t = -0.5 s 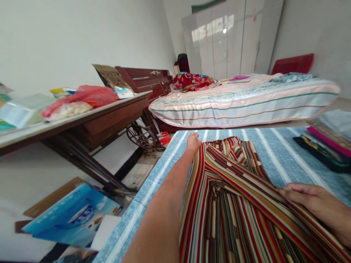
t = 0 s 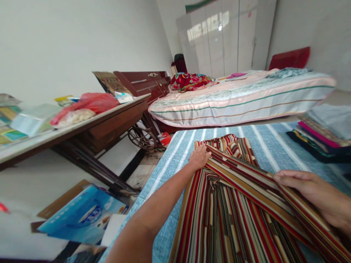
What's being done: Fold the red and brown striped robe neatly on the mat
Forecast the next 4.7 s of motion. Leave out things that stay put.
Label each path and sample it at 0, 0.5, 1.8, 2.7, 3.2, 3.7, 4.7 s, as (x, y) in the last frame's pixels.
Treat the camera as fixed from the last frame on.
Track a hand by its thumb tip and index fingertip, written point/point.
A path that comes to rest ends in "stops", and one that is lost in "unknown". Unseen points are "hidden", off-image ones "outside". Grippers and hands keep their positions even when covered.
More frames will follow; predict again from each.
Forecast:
red and brown striped robe: (230, 201) (231, 210) (239, 234) (241, 237) (239, 240) (238, 238) (239, 241)
left hand: (210, 153)/(208, 147) (211, 153)/(207, 146) (211, 185)/(214, 185) (214, 187)/(216, 177) (211, 185)/(215, 184) (215, 183)/(220, 184) (210, 184)/(214, 184)
right hand: (272, 181)/(272, 183) (277, 175)/(275, 182) (341, 199)/(329, 188) (333, 219)/(323, 208) (316, 248)/(334, 255) (324, 222)/(326, 230) (312, 241)/(320, 254)

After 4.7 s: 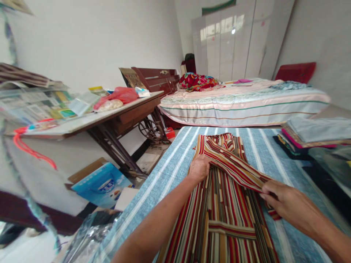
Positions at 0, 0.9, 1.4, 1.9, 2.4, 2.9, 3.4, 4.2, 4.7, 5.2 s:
left hand: (207, 164)/(210, 165) (209, 168)/(209, 167) (212, 175)/(213, 170) unknown
right hand: (263, 194)/(267, 201) (266, 188)/(271, 194) (272, 188)/(279, 193) (280, 181)/(280, 183) (289, 178)/(292, 175) (278, 196)/(284, 207) (291, 211)/(284, 207) (277, 211)/(268, 204) (274, 208)/(270, 207) (286, 213)/(279, 213)

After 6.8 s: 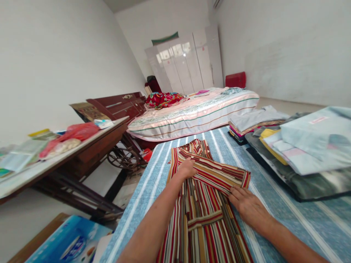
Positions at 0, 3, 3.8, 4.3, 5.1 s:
red and brown striped robe: (199, 200) (198, 192) (193, 184) stops
left hand: (198, 171)/(197, 162) (187, 156)/(188, 154) (187, 153)/(187, 153) (185, 151)/(185, 150) (183, 150)/(182, 150)
right hand: (237, 199)/(230, 199) (208, 179)/(202, 177) (204, 176)/(200, 178) stops

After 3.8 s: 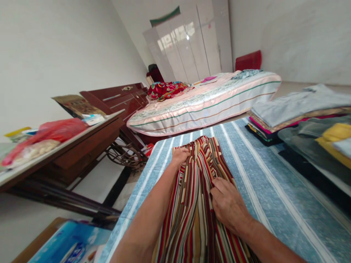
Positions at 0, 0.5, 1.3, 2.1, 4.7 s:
red and brown striped robe: (201, 201) (201, 201) (201, 200) (201, 202) (197, 226)
left hand: (191, 154)/(192, 154) (189, 152)/(189, 150) (187, 151)/(185, 151) (187, 188)/(181, 184) unknown
right hand: (216, 194)/(211, 196) (219, 196)/(214, 197) (218, 196)/(213, 199) (218, 193)/(213, 197) (158, 118)/(155, 117)

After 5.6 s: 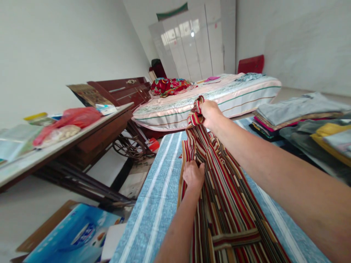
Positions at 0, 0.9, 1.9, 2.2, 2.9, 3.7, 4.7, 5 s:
red and brown striped robe: (220, 197) (220, 196) (220, 189) (217, 188) (221, 189) (220, 189) (219, 189) (217, 194)
left hand: (201, 164)/(196, 165) (196, 164)/(198, 164) (203, 170)/(205, 170) (202, 171)/(205, 170) (203, 168)/(205, 167) (204, 170)/(205, 172) (200, 175)/(201, 166) (199, 173)/(201, 165)
right hand: (199, 108)/(198, 103) (206, 102)/(205, 97) (223, 148)/(223, 150) unknown

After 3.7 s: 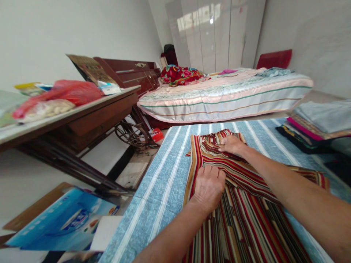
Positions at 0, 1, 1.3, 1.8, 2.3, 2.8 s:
red and brown striped robe: (237, 203) (238, 205) (236, 212) (231, 211) stops
left hand: (219, 177)/(220, 178) (213, 182)/(215, 171) (213, 180)/(216, 169) (206, 181)/(211, 180) (211, 181)/(211, 184) (209, 183)/(211, 169)
right hand: (219, 150)/(224, 151) (220, 157)/(220, 155) (226, 183)/(218, 173) (223, 171)/(223, 175) (220, 175)/(219, 172) (216, 179)/(221, 180)

